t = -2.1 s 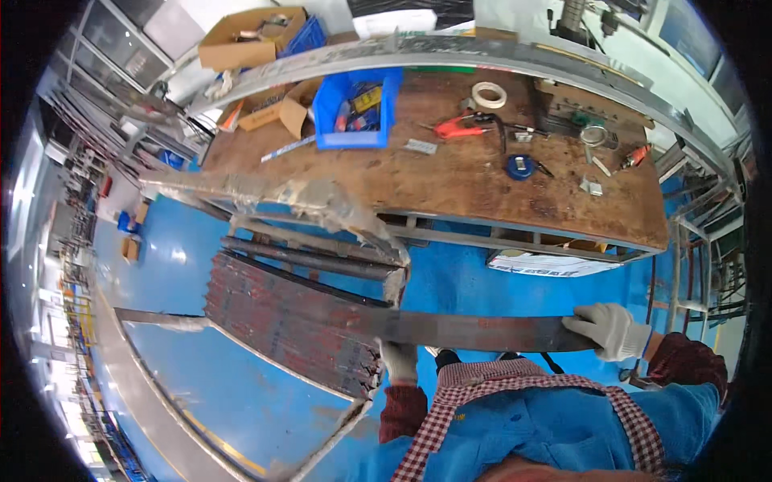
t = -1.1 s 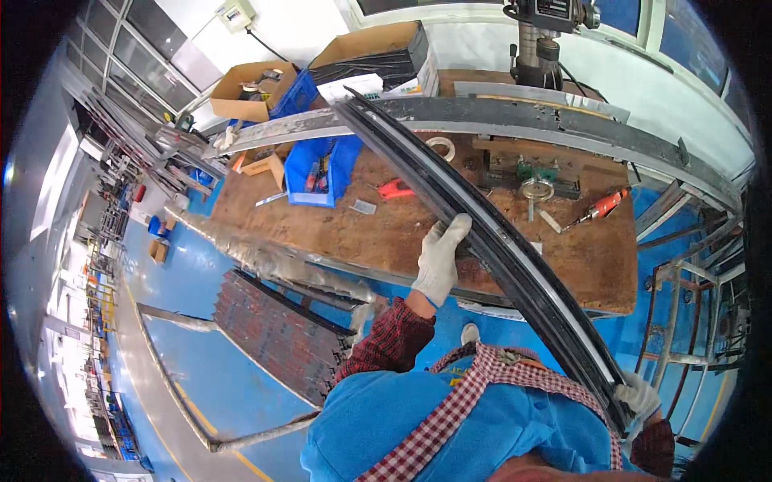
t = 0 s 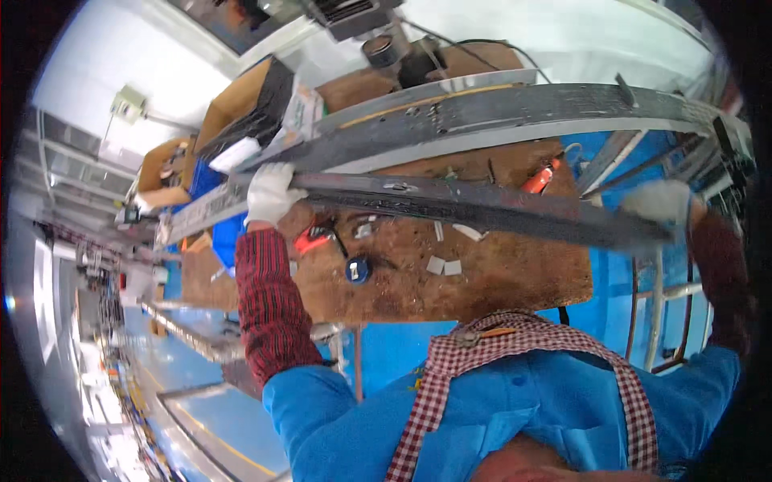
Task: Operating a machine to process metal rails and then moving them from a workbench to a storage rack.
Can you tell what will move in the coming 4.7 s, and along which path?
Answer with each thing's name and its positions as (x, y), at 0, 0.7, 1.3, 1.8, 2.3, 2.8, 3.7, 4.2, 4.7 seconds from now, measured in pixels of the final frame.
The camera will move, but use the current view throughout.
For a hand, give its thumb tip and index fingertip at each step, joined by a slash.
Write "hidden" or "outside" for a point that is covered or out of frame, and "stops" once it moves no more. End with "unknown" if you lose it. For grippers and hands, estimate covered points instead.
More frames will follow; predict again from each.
long dark metal rail: (440, 198) (434, 123) (444, 106) (414, 115) (412, 114) (413, 112) (410, 112) stops
drill press feed lever: hidden outside outside outside hidden hidden outside outside (486, 19)
left hand: (295, 200)/(288, 178) (272, 187)/(263, 166) (290, 165)/(279, 152) (299, 164)/(288, 144) (321, 155)/(307, 140) (323, 152)/(307, 142) (324, 148)/(308, 140) (328, 142)/(309, 132) (326, 149)/(308, 138)
right hand: (635, 209)/(623, 199) (516, 121)/(509, 84) (528, 100)/(533, 77) (543, 101)/(539, 72) (527, 19)/(531, 2) (557, 104)/(545, 63) unknown

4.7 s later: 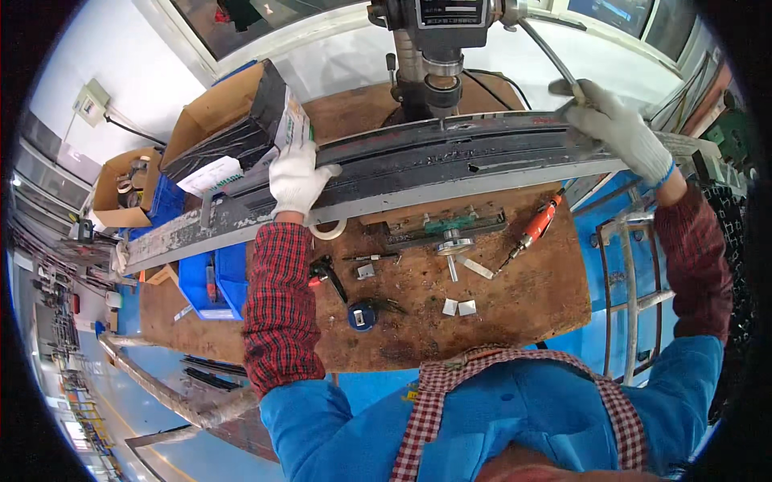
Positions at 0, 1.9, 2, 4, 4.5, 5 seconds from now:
long dark metal rail: (428, 137) (427, 140) (427, 139) (395, 146) (412, 138) (386, 149)
drill press feed lever: (552, 58) (523, 64) (520, 61) hidden hidden hidden
left hand: (332, 169)/(311, 154) (394, 130)/(384, 134) (394, 129)/(383, 134) (337, 140)/(332, 149) (369, 155)/(348, 143) (344, 170)/(322, 163)
right hand: (576, 84)/(571, 99) (511, 88)/(511, 81) (505, 80)/(506, 75) unknown

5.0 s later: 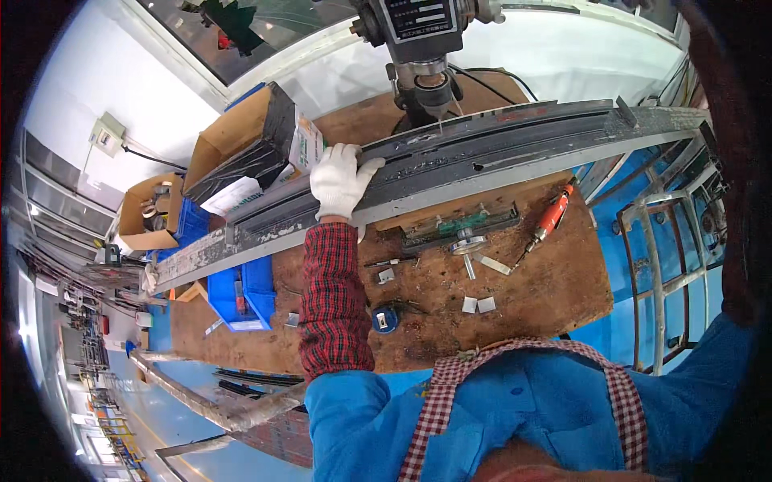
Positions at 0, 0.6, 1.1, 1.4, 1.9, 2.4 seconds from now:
long dark metal rail: (419, 140) (447, 129) (440, 138) (443, 135) (446, 129) (451, 129)
drill press feed lever: hidden (584, 22) (564, 54) (554, 53) (575, 34) (602, 9)
left hand: (378, 161)/(356, 154) (405, 144)/(382, 137) (402, 153)/(382, 140) (405, 150)/(385, 136) (399, 152)/(381, 136) (329, 178)/(313, 157)

